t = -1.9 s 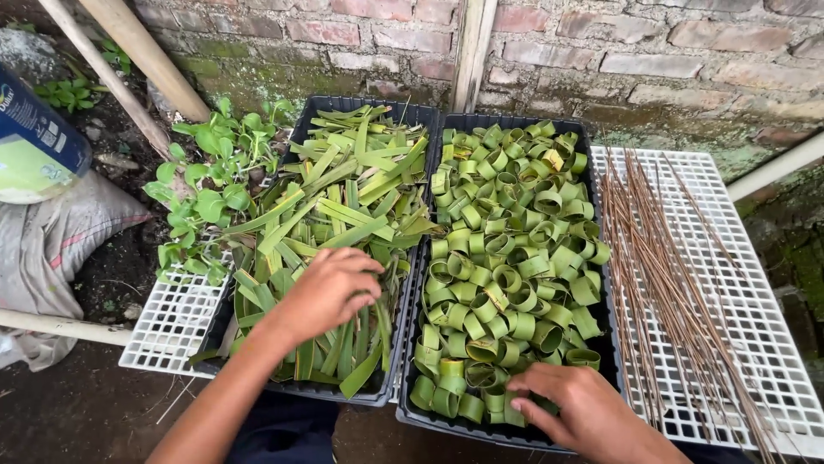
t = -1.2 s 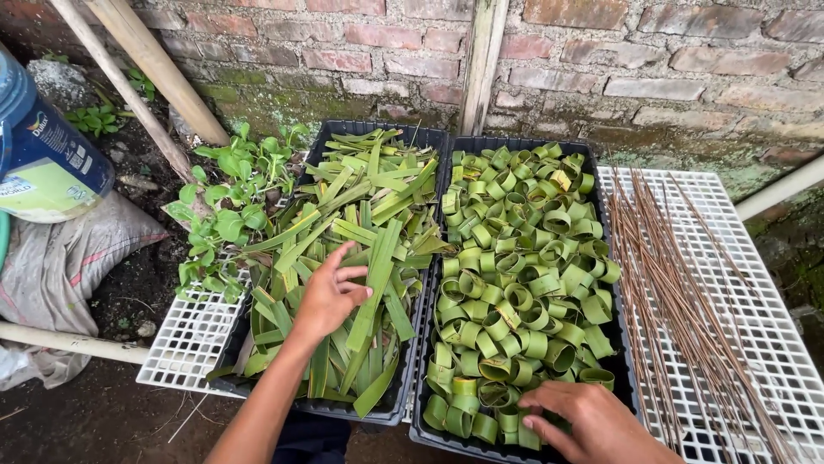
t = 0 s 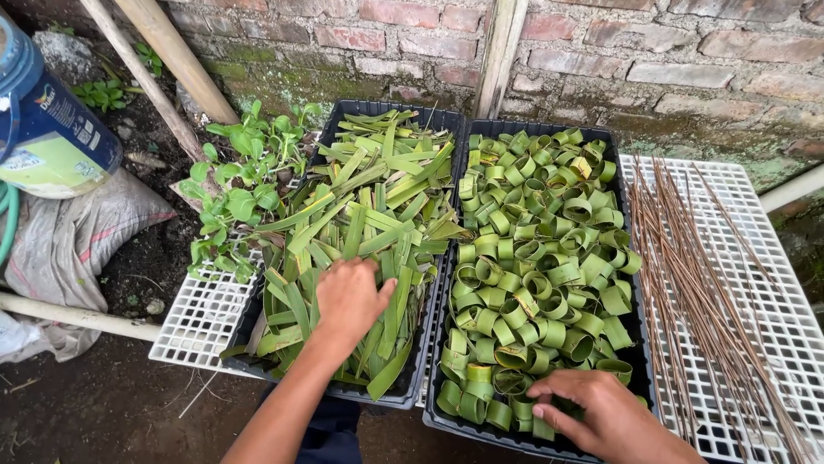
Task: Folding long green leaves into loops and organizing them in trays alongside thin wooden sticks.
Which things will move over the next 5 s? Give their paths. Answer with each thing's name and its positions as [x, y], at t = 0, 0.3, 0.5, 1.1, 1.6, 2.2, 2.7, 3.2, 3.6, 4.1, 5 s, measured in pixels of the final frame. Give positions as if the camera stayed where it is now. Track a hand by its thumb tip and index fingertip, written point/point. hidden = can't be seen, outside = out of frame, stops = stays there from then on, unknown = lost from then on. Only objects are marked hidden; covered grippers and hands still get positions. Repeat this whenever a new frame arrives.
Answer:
green leaf strip: hidden hidden hidden [389, 280] [498, 312] [520, 310] [528, 332] hidden hidden hidden [374, 294]
green leaf strip: hidden hidden hidden hidden hidden hidden hidden hidden hidden [398, 243] [491, 339]
left hand: [396, 282]/[372, 286] [387, 277]/[380, 259] [413, 312]/[388, 311] [393, 250]/[396, 254] [499, 275]/[498, 278] [512, 310]/[516, 291] [510, 320]/[521, 302] [380, 265]/[377, 253] [405, 288]/[406, 291] [399, 267]/[402, 277] [489, 317]/[503, 299]
right hand: [531, 409]/[524, 399] [531, 415]/[526, 401] [533, 417]/[528, 404] [538, 409]/[534, 395] [510, 346]/[495, 335] [526, 353]/[512, 344] [522, 347]/[516, 330] [528, 351]/[521, 342] [522, 359]/[516, 355] [516, 363]/[510, 362] [506, 380]/[494, 372]

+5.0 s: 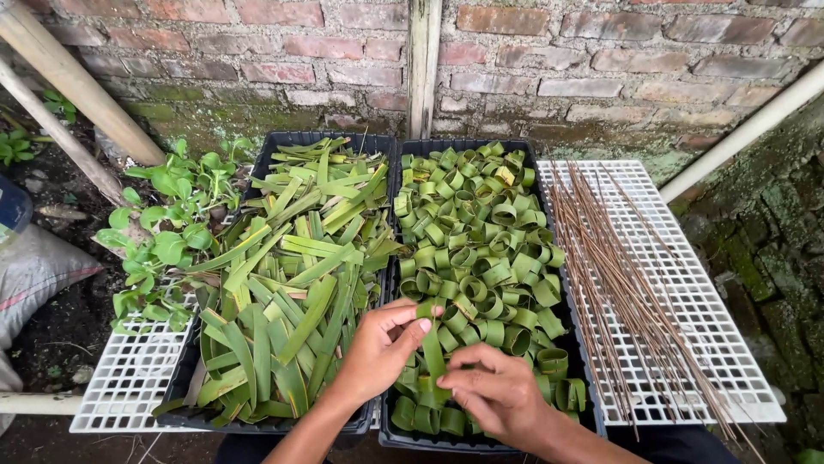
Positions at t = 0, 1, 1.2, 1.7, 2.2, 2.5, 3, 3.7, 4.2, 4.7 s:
green leaf strip: [431, 345] [415, 326] [323, 277] [409, 325] [444, 336] [447, 340] [459, 347] [460, 334] [436, 311] [434, 310]
left hand: [428, 325]/[441, 305] [405, 299]/[404, 311] [304, 258]/[303, 272] [403, 300]/[402, 291] [433, 327]/[436, 308] [439, 334]/[446, 315] [439, 337]/[454, 332] [445, 342]/[446, 351] [437, 326]/[440, 314] [433, 324]/[439, 312]
right hand: [449, 382]/[436, 377] [484, 330]/[477, 332] [496, 336]/[487, 339] [439, 372]/[437, 348] [455, 357]/[445, 347] [455, 347]/[463, 302] [468, 351]/[472, 302] [469, 349]/[479, 307] [496, 324]/[482, 298] [497, 330]/[468, 317]

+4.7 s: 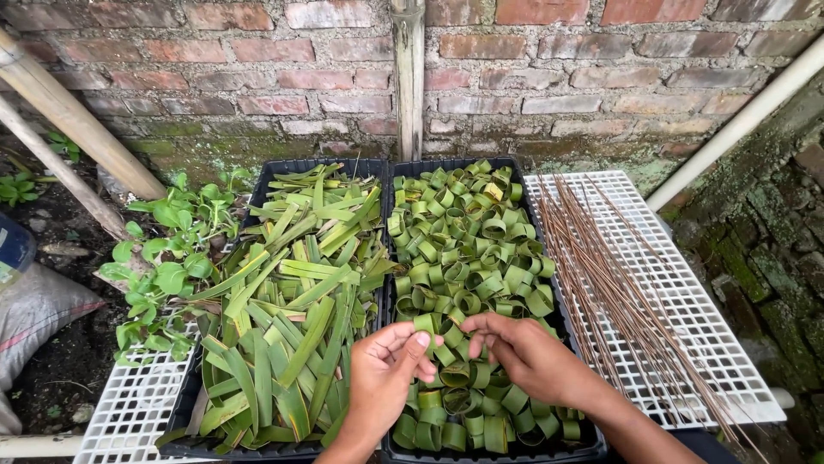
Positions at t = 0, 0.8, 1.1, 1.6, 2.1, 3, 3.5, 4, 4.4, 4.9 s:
green leaf strip: [426, 326] [439, 338] [445, 337] [443, 337] [455, 350] [453, 341] [458, 340] [457, 349] stops
left hand: [426, 340]/[431, 328] [441, 350]/[443, 328] [454, 358]/[449, 328] [448, 355]/[445, 329] [453, 361]/[456, 343] [453, 362]/[452, 336] [461, 361]/[463, 336] [449, 358]/[456, 363] [455, 364]/[461, 370] [451, 360]/[459, 358]
right hand: [489, 343]/[460, 332] [465, 354]/[461, 349] [468, 351]/[464, 342] [466, 358]/[467, 351] [463, 360]/[462, 360] [466, 361]/[459, 350] [465, 358]/[460, 351] [464, 360]/[461, 359] [463, 364]/[458, 363] [472, 356]/[471, 354]

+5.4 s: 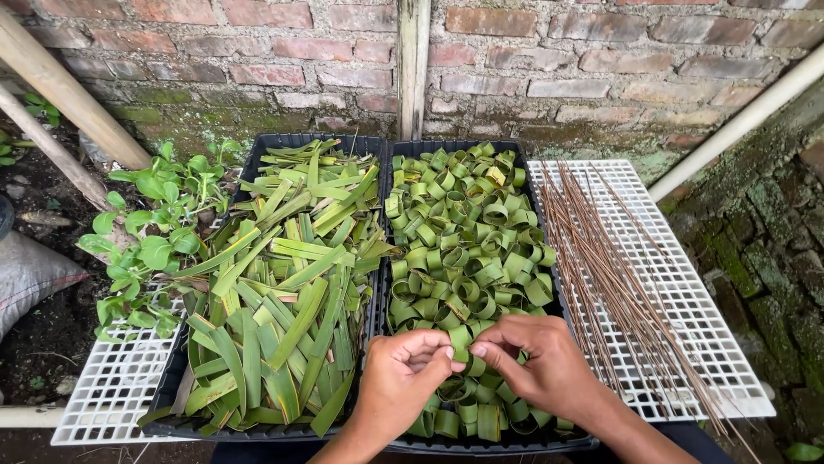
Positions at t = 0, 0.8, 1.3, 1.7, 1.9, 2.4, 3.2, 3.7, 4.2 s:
green leaf strip: [460, 343] [463, 342] [462, 341] [458, 336] [461, 340] [454, 343] [459, 341] [489, 301] hidden
left hand: [455, 353]/[460, 354] [462, 360]/[463, 337] [460, 356]/[463, 346] [456, 353]/[457, 344] [457, 356]/[459, 354] [451, 355]/[459, 345] [453, 354]/[456, 349] [405, 326]/[413, 317] [406, 330]/[413, 319]
right hand: [471, 350]/[470, 353] [469, 349]/[465, 350] [469, 352]/[464, 349] [469, 348]/[465, 345] [471, 349]/[473, 349] [464, 355]/[460, 359] [471, 355]/[482, 334] [480, 334]/[497, 284] [563, 314]/[539, 302]

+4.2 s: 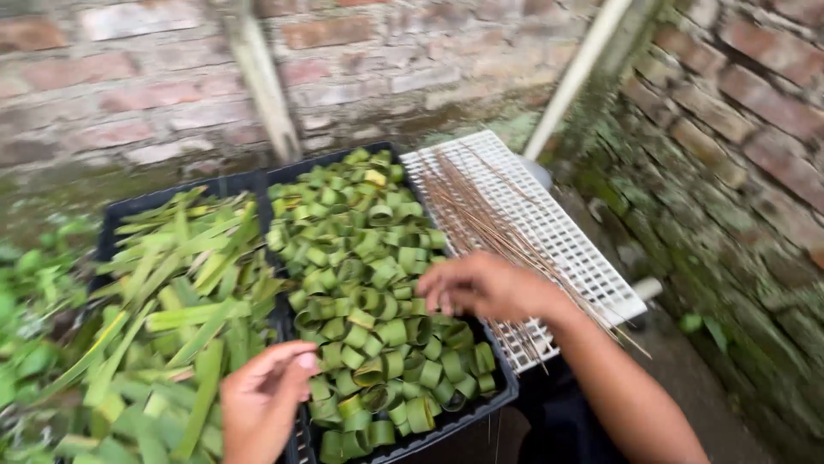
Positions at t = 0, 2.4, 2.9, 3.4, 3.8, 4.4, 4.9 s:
right hand: [449, 291]/[424, 289] [518, 209]/[521, 209] [514, 229]/[513, 223] [508, 275]/[520, 271] [532, 267]/[518, 250] [561, 204]/[547, 205] [556, 169]/[550, 164]

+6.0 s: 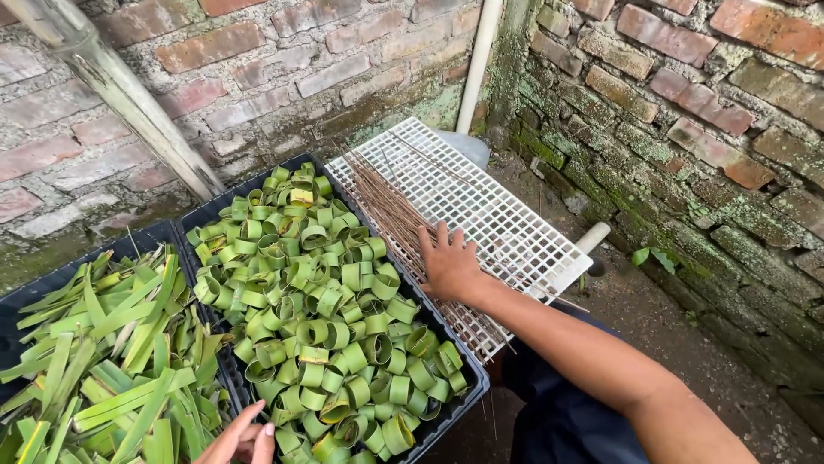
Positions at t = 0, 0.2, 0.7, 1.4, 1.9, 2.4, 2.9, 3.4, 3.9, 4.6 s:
bundle of thin wooden sticks: [412, 236] [412, 237] [430, 228] [423, 242] stops
right hand: [416, 290]/[421, 226] [439, 265]/[420, 244] [463, 241]/[455, 210] [481, 213]/[485, 228] [474, 215]/[479, 225] [476, 209]/[477, 218] [455, 239]/[457, 238] [452, 255]/[463, 257] [455, 248]/[457, 254] [447, 250]/[457, 252]

